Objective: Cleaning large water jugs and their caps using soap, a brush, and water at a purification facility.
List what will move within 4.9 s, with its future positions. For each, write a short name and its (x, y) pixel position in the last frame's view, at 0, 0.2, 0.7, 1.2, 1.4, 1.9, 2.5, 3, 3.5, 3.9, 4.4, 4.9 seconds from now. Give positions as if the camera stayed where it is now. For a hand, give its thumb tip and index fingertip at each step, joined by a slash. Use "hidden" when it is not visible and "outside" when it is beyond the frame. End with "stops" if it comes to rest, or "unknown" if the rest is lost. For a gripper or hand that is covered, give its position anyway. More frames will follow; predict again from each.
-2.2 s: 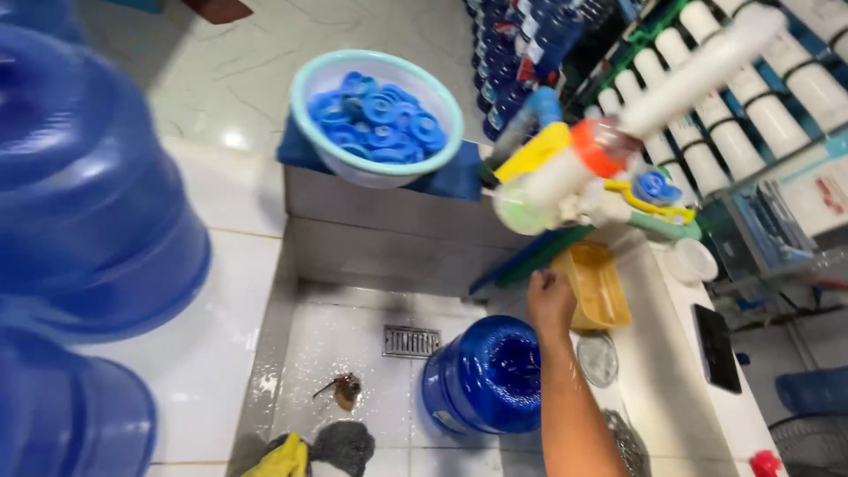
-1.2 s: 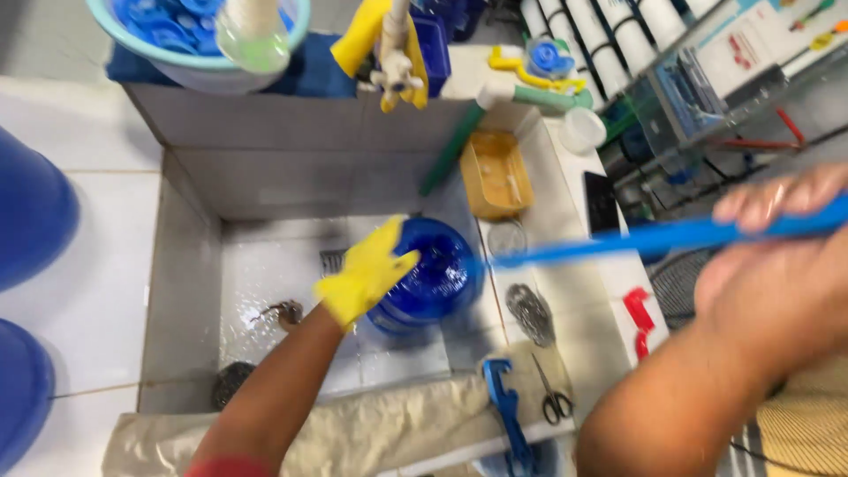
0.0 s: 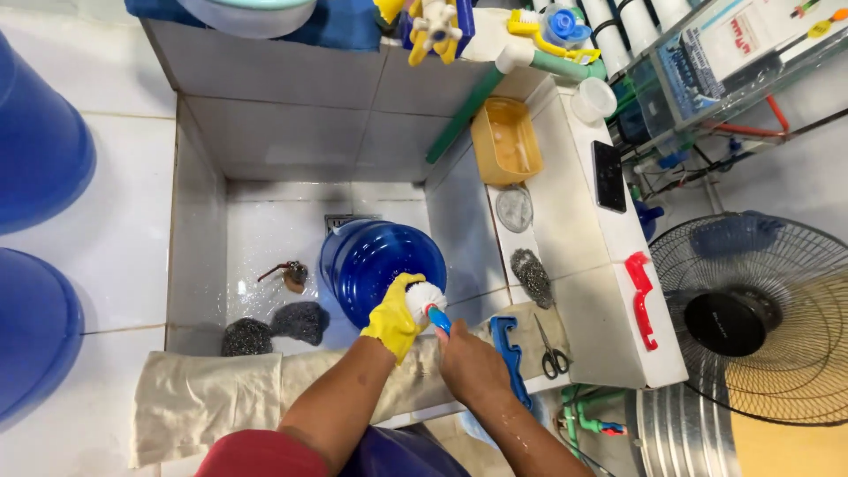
large blue water jug: (382, 269) (391, 277) (385, 274) (404, 272) (396, 271) (389, 251) (380, 251) (377, 249) (377, 253) (377, 244) (379, 242) (366, 234)
long blue-handled bottle brush: (448, 329) (426, 322) (449, 346) (453, 326) (440, 326) (419, 325) (417, 318) (413, 324) (415, 329) (406, 326) stops
left hand: (427, 301)/(424, 279) (426, 288)/(433, 303) (423, 282)/(432, 293) (435, 280)/(425, 304) (437, 304)/(441, 294) (421, 318)/(427, 288) (414, 275)/(414, 285) (409, 272)/(406, 278) (407, 288)/(409, 285) (405, 274)/(402, 282) (405, 272)/(396, 280) (396, 265)/(396, 268)
right hand: (439, 332)/(453, 344) (422, 321)/(431, 335) (481, 391)/(490, 370) (447, 348)/(455, 329) (449, 345)/(452, 338) (431, 347)/(432, 348) (436, 336)/(438, 341) (433, 337)/(435, 343) (430, 334)/(432, 338) (422, 340)/(418, 353) (419, 329)/(415, 333) (427, 346)/(425, 343)

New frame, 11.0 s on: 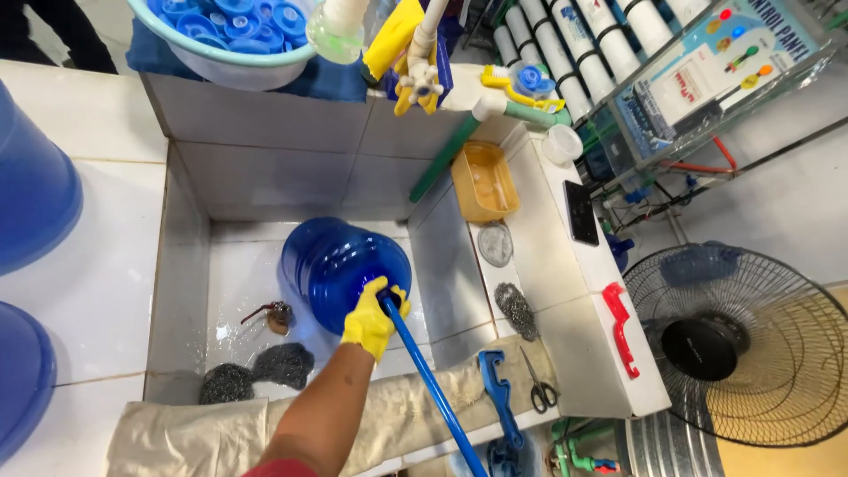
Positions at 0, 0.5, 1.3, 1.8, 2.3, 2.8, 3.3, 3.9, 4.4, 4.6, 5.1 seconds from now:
large blue water jug: (347, 276) (350, 277) (352, 290) (358, 296) (361, 301) (387, 299) (414, 309) (431, 321) (451, 302) stops
long blue-handled bottle brush: hidden hidden (453, 171) (434, 158) (429, 152) stops
silver steel wool scourer: (515, 310) (515, 310) (515, 310) (515, 310) (515, 310) (515, 310) (515, 310) (504, 295) (492, 183) (476, 189) (461, 247)
left hand: (385, 278)/(393, 288) (398, 304)/(390, 283) (327, 280)/(301, 271) (311, 272)/(289, 268) (211, 305)/(227, 313) (288, 291)/(276, 304) (338, 310)/(337, 329) (394, 273)/(390, 286) (424, 265)/(415, 251) (416, 274)/(414, 256) (424, 215)/(446, 242)

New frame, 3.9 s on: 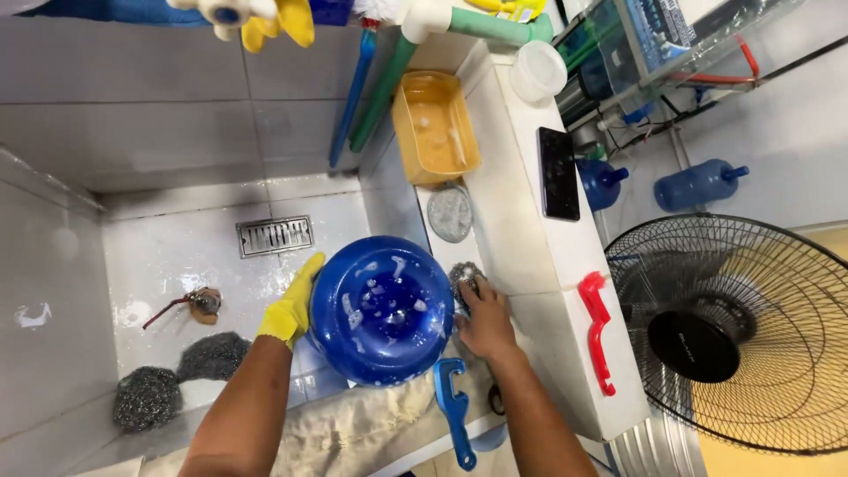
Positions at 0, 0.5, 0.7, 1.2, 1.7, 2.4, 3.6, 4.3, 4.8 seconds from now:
large blue water jug: (380, 311) (387, 317) (388, 318) (378, 332) (381, 328) stops
silver steel wool scourer: (466, 282) (446, 139) (432, 138) (397, 244) (351, 255) (413, 274) (326, 275) (374, 339) (328, 282)
left hand: (329, 259)/(330, 269) (346, 273)/(338, 247) (339, 281)/(339, 252) (318, 226)/(372, 242) (279, 260)/(335, 253) (350, 238)/(345, 248) (358, 319)/(294, 283) (373, 293)/(327, 242) (375, 310)/(308, 271)
right hand: (464, 317)/(464, 283) (452, 154)/(458, 136) (433, 148)/(435, 141) (376, 281)/(380, 242) (344, 273)/(348, 259) (392, 314)/(401, 276) (332, 288)/(321, 272) (366, 376)/(361, 332) (330, 289)/(329, 280)

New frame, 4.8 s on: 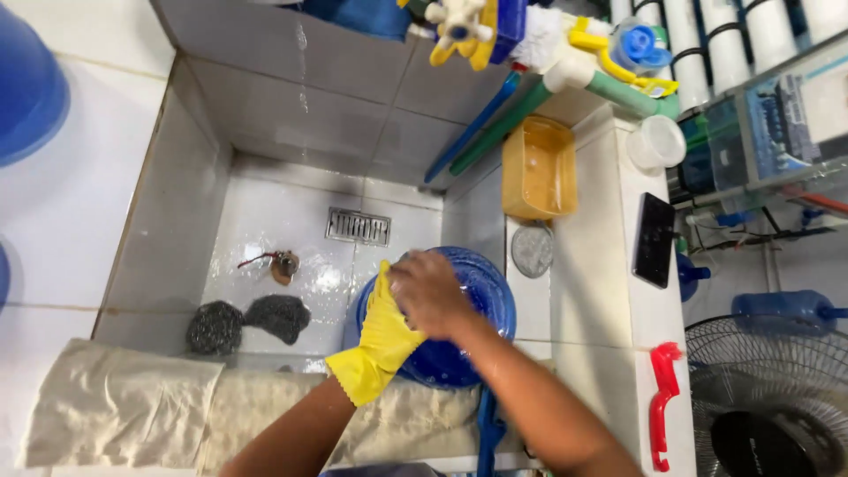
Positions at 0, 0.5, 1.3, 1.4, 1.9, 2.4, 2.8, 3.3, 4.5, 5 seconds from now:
large blue water jug: (437, 321) (441, 331) (439, 315) (441, 315) (437, 325) (439, 316) (440, 316) (433, 319) (442, 326) (454, 320)
silver steel wool scourer: (404, 269) (432, 257) (488, 284) (482, 257) (423, 257) (474, 307) (477, 258) (422, 248) (434, 250) (445, 306)
left hand: (441, 305)/(393, 252) (428, 302)/(397, 279) (466, 285)/(452, 236) (447, 286)/(424, 241) (438, 321)/(387, 270) (457, 260)/(421, 254) (444, 299)/(421, 246) (439, 326)/(400, 261) (441, 316)/(397, 266) (457, 298)/(419, 260)
right hand: (404, 275)/(404, 269) (427, 254)/(429, 245) (466, 300)/(473, 272) (465, 266)/(470, 248) (419, 261)/(421, 261) (466, 333)/(475, 297) (459, 259)/(460, 251) (421, 265)/(416, 257) (422, 259)/(427, 249) (431, 326)/(440, 290)

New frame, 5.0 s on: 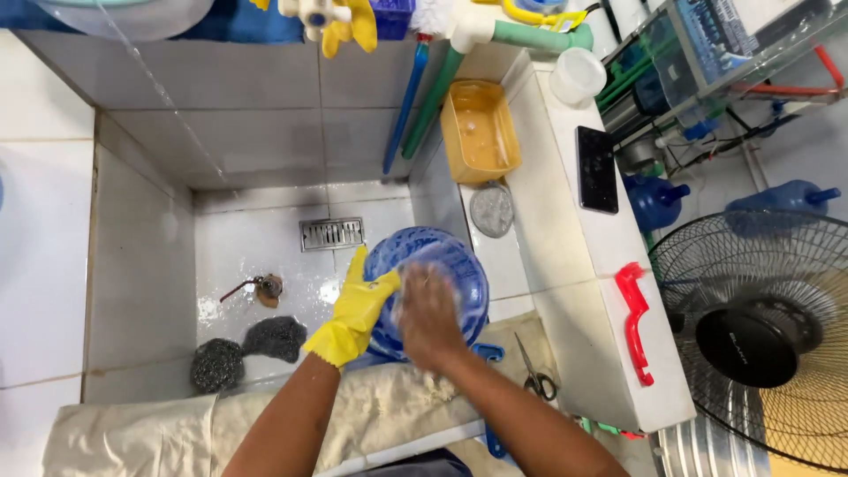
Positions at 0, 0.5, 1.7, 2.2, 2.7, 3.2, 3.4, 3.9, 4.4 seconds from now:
large blue water jug: (424, 294) (406, 293) (370, 275) (256, 270) (231, 266) (211, 261) (213, 258) (254, 249) (245, 240)
silver steel wool scourer: (413, 284) (433, 283) hidden hidden hidden (250, 214) (244, 211) (198, 182) (188, 172)
white cross-shaped tap handle: (315, 13) (315, 13) (315, 13) (315, 13) (315, 13) (315, 13) outside (338, 1) (338, 1)
left hand: (417, 272)/(378, 246) (387, 269)/(347, 245) (343, 251)/(301, 236) (258, 235)/(179, 215) (200, 246)/(116, 220) (216, 228)/(229, 191) (214, 230)/(219, 197) (209, 193)/(190, 168) (172, 175)/(161, 153)
right hand: (404, 306)/(405, 270) (415, 315)/(409, 289) (392, 243)/(422, 228) (315, 205)/(317, 208) (299, 195)/(321, 185) (274, 126)/(297, 116) outside (198, 214)/(209, 187) (161, 199)/(170, 180)

